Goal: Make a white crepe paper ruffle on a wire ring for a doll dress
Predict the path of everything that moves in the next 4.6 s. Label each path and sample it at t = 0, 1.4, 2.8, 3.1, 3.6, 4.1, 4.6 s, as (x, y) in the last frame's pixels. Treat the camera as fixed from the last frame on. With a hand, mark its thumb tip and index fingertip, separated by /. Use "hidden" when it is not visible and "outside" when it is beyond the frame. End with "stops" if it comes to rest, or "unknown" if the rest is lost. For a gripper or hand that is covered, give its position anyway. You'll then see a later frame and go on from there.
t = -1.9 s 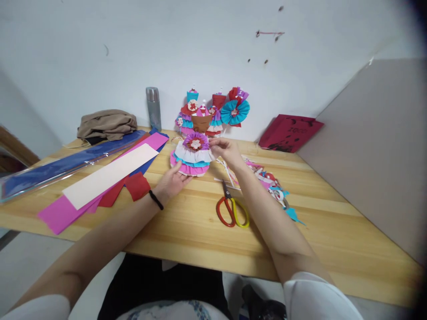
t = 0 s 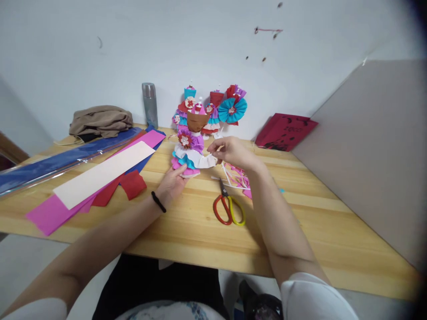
left hand: (188, 162)/(185, 150) (184, 159)/(181, 149) (189, 160)/(187, 148) (190, 161)/(184, 146) (187, 167)/(186, 163) (184, 103)/(181, 108) (208, 105)/(198, 105)

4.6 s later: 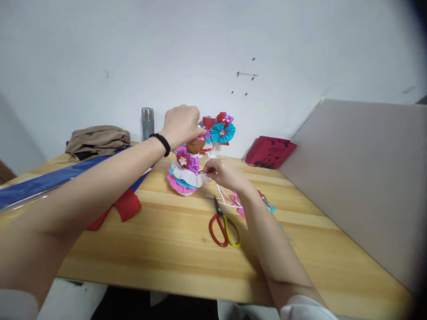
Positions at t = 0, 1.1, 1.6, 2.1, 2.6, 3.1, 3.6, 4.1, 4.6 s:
thin white tape ring: (209, 173) hidden hidden (213, 184) (214, 184) (219, 184) (223, 186) (218, 186) (222, 185)
left hand: (202, 131)/(194, 131) (202, 134)/(200, 132) (202, 129)/(199, 133) (210, 190)/(207, 202) (231, 193)/(228, 198) (231, 186)/(235, 190) (227, 181)/(230, 184) (226, 187)/(228, 190) (198, 181)/(200, 175)
right hand: (210, 174)/(204, 176) (208, 173)/(203, 175) (206, 175)/(200, 175) (207, 177)/(205, 176) (204, 175)/(205, 177) (229, 201)/(232, 204) (220, 216)/(224, 220) (217, 177)/(219, 182) (218, 175)/(221, 176)

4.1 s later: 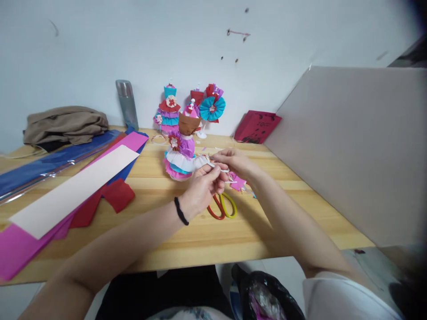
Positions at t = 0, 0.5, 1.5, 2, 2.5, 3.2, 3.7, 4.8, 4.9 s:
thin white tape ring: (215, 165) (218, 164) (224, 162) (216, 161) (212, 165) (210, 165) (209, 162) (207, 157) (208, 158)
left hand: (225, 166)/(226, 169) (196, 163)/(196, 157) (192, 101)/(191, 107) (191, 107)/(194, 111) (182, 111)/(185, 113) (176, 150)/(180, 154) (158, 160)/(160, 160) (165, 164)/(163, 171) (170, 161)/(168, 160)
right hand: (212, 157)/(214, 162) (214, 155)/(216, 155) (221, 150)/(223, 152) (214, 149)/(216, 150) (209, 154)/(212, 156) (207, 155)/(209, 156) (206, 151)/(208, 150) (209, 150)/(209, 147) (210, 150)/(210, 148)

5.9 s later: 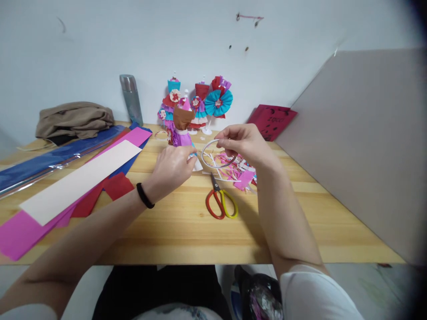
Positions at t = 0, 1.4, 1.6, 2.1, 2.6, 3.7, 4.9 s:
thin white tape ring: (218, 154) (232, 162) (233, 160) (230, 157) (233, 157) (234, 159) (268, 193)
scissors with red and yellow handles: (220, 198) (220, 198) (215, 208) (236, 200) (230, 194) (217, 173) hidden
right hand: (215, 143)/(218, 143) (226, 175)/(229, 177) (217, 203)/(216, 199) (234, 206)/(231, 184) (223, 185)/(217, 172) (217, 175)/(220, 181) unknown

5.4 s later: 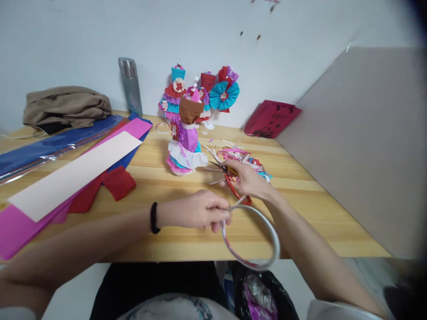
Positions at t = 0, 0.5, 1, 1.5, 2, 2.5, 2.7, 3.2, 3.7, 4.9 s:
purple ruffled crepe paper dress on a mini mannequin: (188, 138) (188, 138) (188, 138) (188, 138) (188, 138) (184, 139) (186, 138) (179, 137) stops
thin white tape ring: (250, 237) (207, 205) (202, 204) (229, 204) (245, 217) stops
scissors with red and yellow handles: (232, 179) (226, 203) (224, 199) stops
left hand: (230, 217)/(224, 230) (196, 198)/(185, 209) (203, 205)/(197, 219) (203, 209)/(198, 217) (163, 170)/(164, 171) (164, 168)/(166, 169) (163, 166)/(165, 167) (156, 100)/(159, 100) (173, 86)/(176, 87) unknown
right hand: (221, 183)/(219, 173) (226, 193)/(218, 184) (211, 192)/(204, 189) (228, 188)/(223, 191) (247, 181)/(245, 185) (186, 83)/(186, 86) (188, 87)/(189, 90) (176, 81)/(187, 86) (196, 86)/(189, 91) (186, 84)/(194, 98)

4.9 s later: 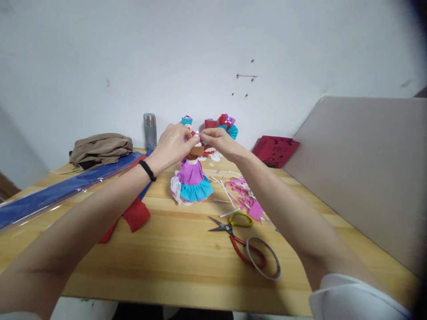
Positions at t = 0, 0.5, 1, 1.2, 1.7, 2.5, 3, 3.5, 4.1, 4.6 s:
right hand: (196, 135)/(202, 143) (198, 141)/(199, 146) (197, 135)/(197, 138) (212, 146)/(215, 143) (176, 195)/(178, 193) (179, 183)/(179, 187) (182, 181)/(182, 184) (186, 182)/(188, 187) stops

